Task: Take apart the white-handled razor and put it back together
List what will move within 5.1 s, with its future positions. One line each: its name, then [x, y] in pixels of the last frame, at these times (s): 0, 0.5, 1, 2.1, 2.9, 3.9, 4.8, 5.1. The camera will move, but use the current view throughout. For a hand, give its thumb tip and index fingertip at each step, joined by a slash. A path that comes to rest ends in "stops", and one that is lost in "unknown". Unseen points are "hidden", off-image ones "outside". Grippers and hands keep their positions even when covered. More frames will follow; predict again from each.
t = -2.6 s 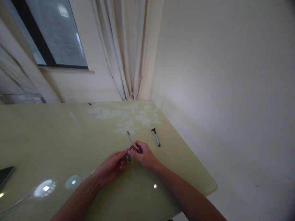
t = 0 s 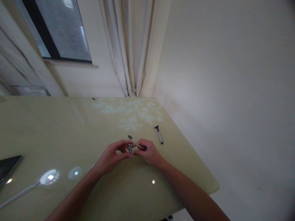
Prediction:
white toothbrush with dark bristles: [137, 144] [139, 139] [137, 137] [135, 142] [137, 139] [139, 135] [137, 134] [136, 136]
razor blade cartridge: [130, 149] [128, 143] [126, 141] [127, 140] [126, 140] [126, 138] [123, 137] [126, 140]
left hand: [132, 154]/[133, 144] [130, 147]/[130, 140] [128, 146]/[128, 139] [128, 145]/[128, 138] [128, 144]/[127, 136] [128, 142]/[128, 135] [126, 142]/[125, 134] [129, 144]/[127, 136]
right hand: [130, 153]/[131, 148] [140, 140]/[138, 140] [145, 139]/[135, 134] [145, 140]/[135, 137] [145, 141]/[135, 136] [146, 137]/[138, 132] [143, 138]/[135, 133] [143, 140]/[135, 133]

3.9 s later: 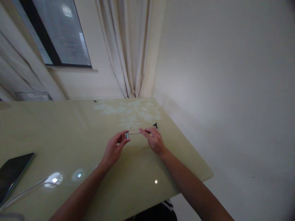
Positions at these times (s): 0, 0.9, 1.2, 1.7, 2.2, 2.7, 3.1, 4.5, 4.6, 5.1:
white toothbrush with dark bristles: [139, 132] [137, 131] [136, 133] [134, 134] [138, 131] [135, 131] [137, 131] [133, 137] [133, 136] [136, 134]
razor blade cartridge: [127, 135] [124, 134] [127, 137] [125, 135] [123, 134] [126, 135] [124, 134] [123, 134] [123, 133] [121, 132]
right hand: [146, 134]/[138, 129] [143, 135]/[135, 130] [143, 136]/[135, 130] [144, 136]/[135, 131] [145, 136]/[136, 130] [144, 136]/[136, 130] [144, 136]/[136, 130] [141, 139]/[132, 133] stops

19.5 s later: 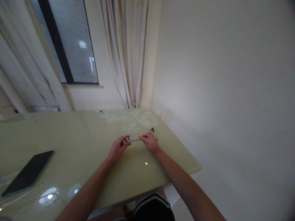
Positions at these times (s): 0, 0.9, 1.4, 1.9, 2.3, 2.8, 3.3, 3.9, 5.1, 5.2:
white toothbrush with dark bristles: [138, 139] [139, 139] [166, 126] [162, 130] [162, 131] stops
razor blade cartridge: [129, 139] [128, 138] [132, 136] [146, 132] stops
left hand: [131, 143]/[130, 137] [130, 141]/[129, 136] [134, 138]/[131, 135] [147, 135]/[146, 132] [146, 139]/[144, 134] [142, 148]/[141, 152] [142, 149]/[140, 155] [143, 149]/[140, 154] [142, 136]/[143, 134] [141, 137]/[142, 133]
right hand: [141, 138]/[138, 137] [140, 138]/[137, 137] [163, 126]/[160, 128] [161, 131]/[159, 132] [160, 131]/[160, 130] [142, 139]/[143, 142] [144, 138]/[147, 144] [145, 138]/[148, 144] [153, 135]/[152, 135] [153, 135]/[152, 135]

